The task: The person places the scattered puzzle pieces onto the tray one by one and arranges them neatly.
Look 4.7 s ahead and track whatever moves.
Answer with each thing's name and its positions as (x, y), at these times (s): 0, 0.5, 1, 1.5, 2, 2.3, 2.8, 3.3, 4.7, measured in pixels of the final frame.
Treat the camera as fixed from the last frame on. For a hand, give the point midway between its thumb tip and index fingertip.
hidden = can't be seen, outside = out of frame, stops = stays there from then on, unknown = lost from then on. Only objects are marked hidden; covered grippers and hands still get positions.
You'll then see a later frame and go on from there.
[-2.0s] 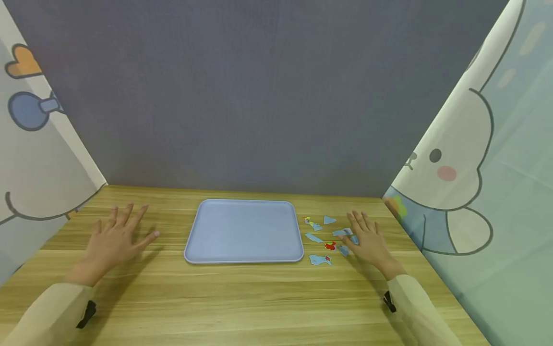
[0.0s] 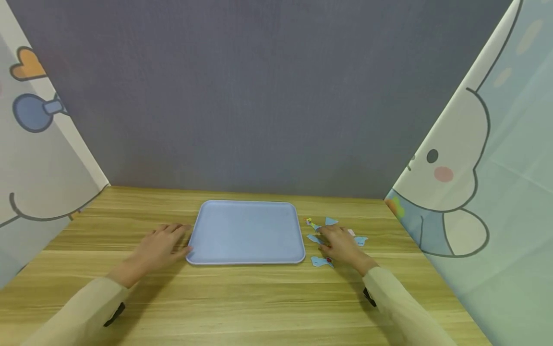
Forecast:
narrow light blue puzzle piece: (314, 238) (314, 238) (314, 238) (314, 238) (314, 238) (314, 236) (311, 232) (297, 230) (249, 219)
right hand: (319, 243) (318, 246) (316, 246) (316, 246) (319, 245) (319, 243) (316, 237) (300, 236) (251, 223)

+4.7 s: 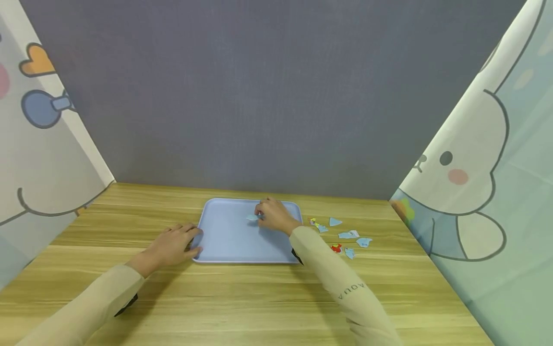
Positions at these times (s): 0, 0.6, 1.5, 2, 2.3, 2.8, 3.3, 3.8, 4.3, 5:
narrow light blue puzzle piece: (253, 217) (238, 211) (227, 211) stops
right hand: (255, 222) (239, 215) (227, 215) (224, 216) (225, 217) (229, 216) (234, 219) (247, 225) (268, 229) (297, 229)

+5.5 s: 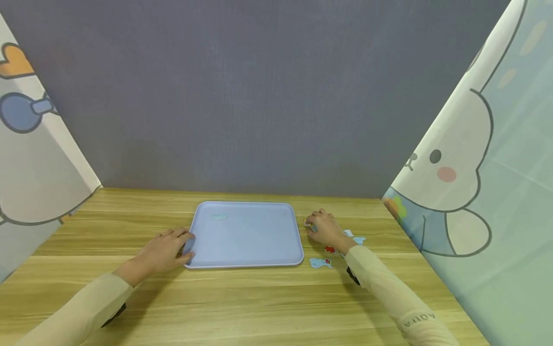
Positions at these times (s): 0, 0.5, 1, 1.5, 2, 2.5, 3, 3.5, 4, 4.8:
yellow and blue puzzle piece: (309, 225) (309, 225) (309, 225) (309, 225) (309, 225) (312, 226) (311, 223) (301, 219) (285, 222) (262, 220)
right hand: (307, 232) (312, 233) (313, 233) (315, 233) (315, 233) (315, 233) (315, 231) (305, 225) (290, 227) (265, 226)

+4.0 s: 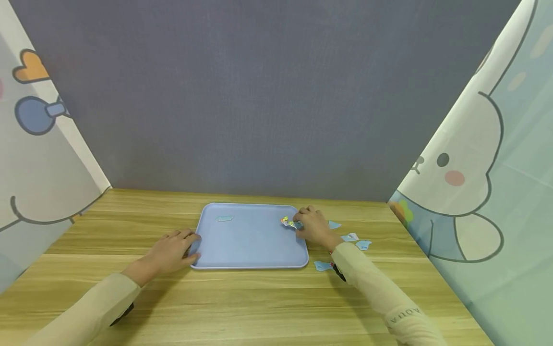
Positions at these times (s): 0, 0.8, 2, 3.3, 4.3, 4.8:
yellow and blue puzzle piece: (290, 224) (267, 222) (251, 218) stops
right hand: (294, 230) (270, 228) (253, 224) (256, 223) (293, 224) (313, 225)

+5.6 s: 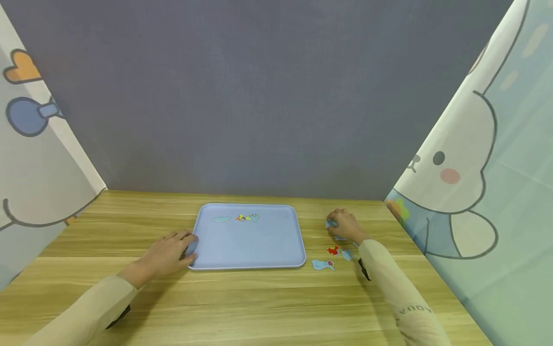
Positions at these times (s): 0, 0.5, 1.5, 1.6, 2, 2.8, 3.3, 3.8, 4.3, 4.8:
triangular light blue puzzle piece: (332, 224) (332, 224) (331, 224) (331, 224) (330, 224) (323, 222) (306, 222) (293, 220) (282, 218) (276, 219)
right hand: (328, 227) (329, 228) (328, 228) (328, 228) (328, 229) (322, 225) (305, 224) (288, 223) (277, 221) (272, 222)

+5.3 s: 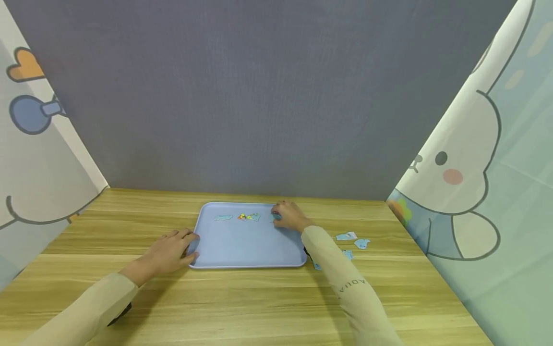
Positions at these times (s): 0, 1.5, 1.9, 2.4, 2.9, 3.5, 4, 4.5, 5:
right hand: (271, 220) (301, 238) (313, 248) (323, 263) (325, 272) (325, 273) (326, 272) stops

